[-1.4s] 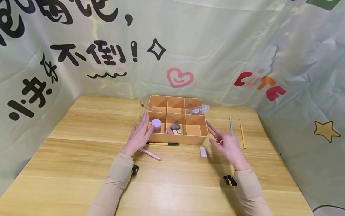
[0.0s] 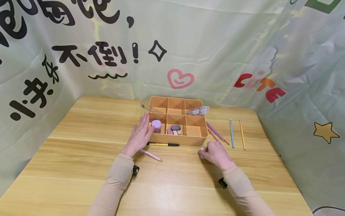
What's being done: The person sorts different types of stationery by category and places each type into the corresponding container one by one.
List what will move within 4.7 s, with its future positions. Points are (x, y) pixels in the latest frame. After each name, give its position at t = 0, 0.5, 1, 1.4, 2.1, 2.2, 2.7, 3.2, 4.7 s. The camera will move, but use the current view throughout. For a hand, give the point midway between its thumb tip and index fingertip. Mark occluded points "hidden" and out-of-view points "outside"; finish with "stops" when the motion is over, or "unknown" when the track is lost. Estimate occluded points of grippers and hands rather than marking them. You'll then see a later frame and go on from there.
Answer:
small white eraser: (202, 153) (202, 153) (203, 152) (204, 151) (215, 140) (215, 138) (206, 126) (194, 122) hidden
right hand: (207, 154) (208, 153) (207, 155) (207, 152) (218, 140) (218, 137) (208, 127) (197, 124) (176, 132)

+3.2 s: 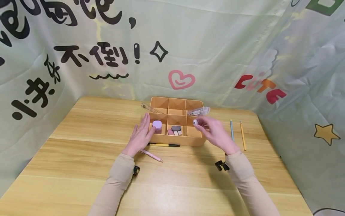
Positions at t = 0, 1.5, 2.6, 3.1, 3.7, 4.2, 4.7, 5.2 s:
right hand: (197, 125) (177, 133) (185, 128) (195, 128) stops

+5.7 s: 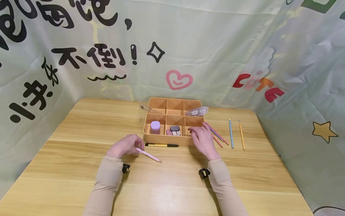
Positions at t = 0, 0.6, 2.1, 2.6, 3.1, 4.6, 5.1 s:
pink pen: (148, 155) (148, 155) (146, 150) (149, 137) (149, 121) (172, 107) (172, 111)
left hand: (142, 154) (144, 154) (143, 151) (145, 137) (147, 120) (171, 103) (174, 107)

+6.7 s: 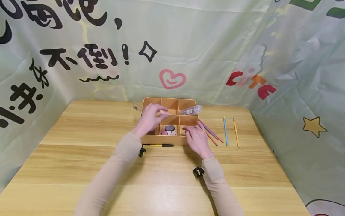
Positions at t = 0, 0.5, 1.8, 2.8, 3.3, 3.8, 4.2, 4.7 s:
left hand: (171, 113) (163, 146) (150, 153) (145, 153) stops

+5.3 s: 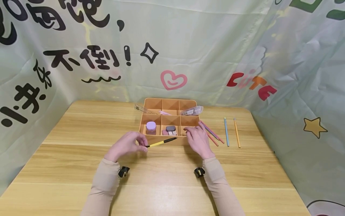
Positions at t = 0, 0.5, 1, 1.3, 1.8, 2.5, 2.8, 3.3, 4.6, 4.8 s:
yellow and black pen: (160, 143) (159, 122) (158, 107) (164, 99) (164, 100) (167, 107) (167, 108) (168, 110) stops
left hand: (149, 150) (151, 135) (151, 117) (156, 104) (159, 99) (165, 105) (165, 106) (164, 107) (143, 120) (148, 121)

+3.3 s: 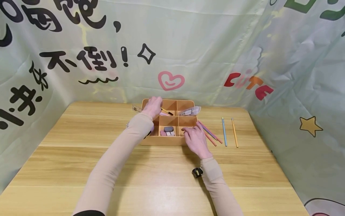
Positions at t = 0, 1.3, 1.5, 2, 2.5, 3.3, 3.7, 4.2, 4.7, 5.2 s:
light blue pencil: (224, 132) (224, 132) (224, 132) (224, 132) (224, 132) (224, 132) (224, 129) (223, 125) (223, 122) (224, 127)
left hand: (162, 108) (141, 121) (146, 122) stops
right hand: (187, 131) (187, 131) (187, 131) (187, 130) (196, 123) (226, 125) (226, 125) (225, 126) (227, 126) (229, 122)

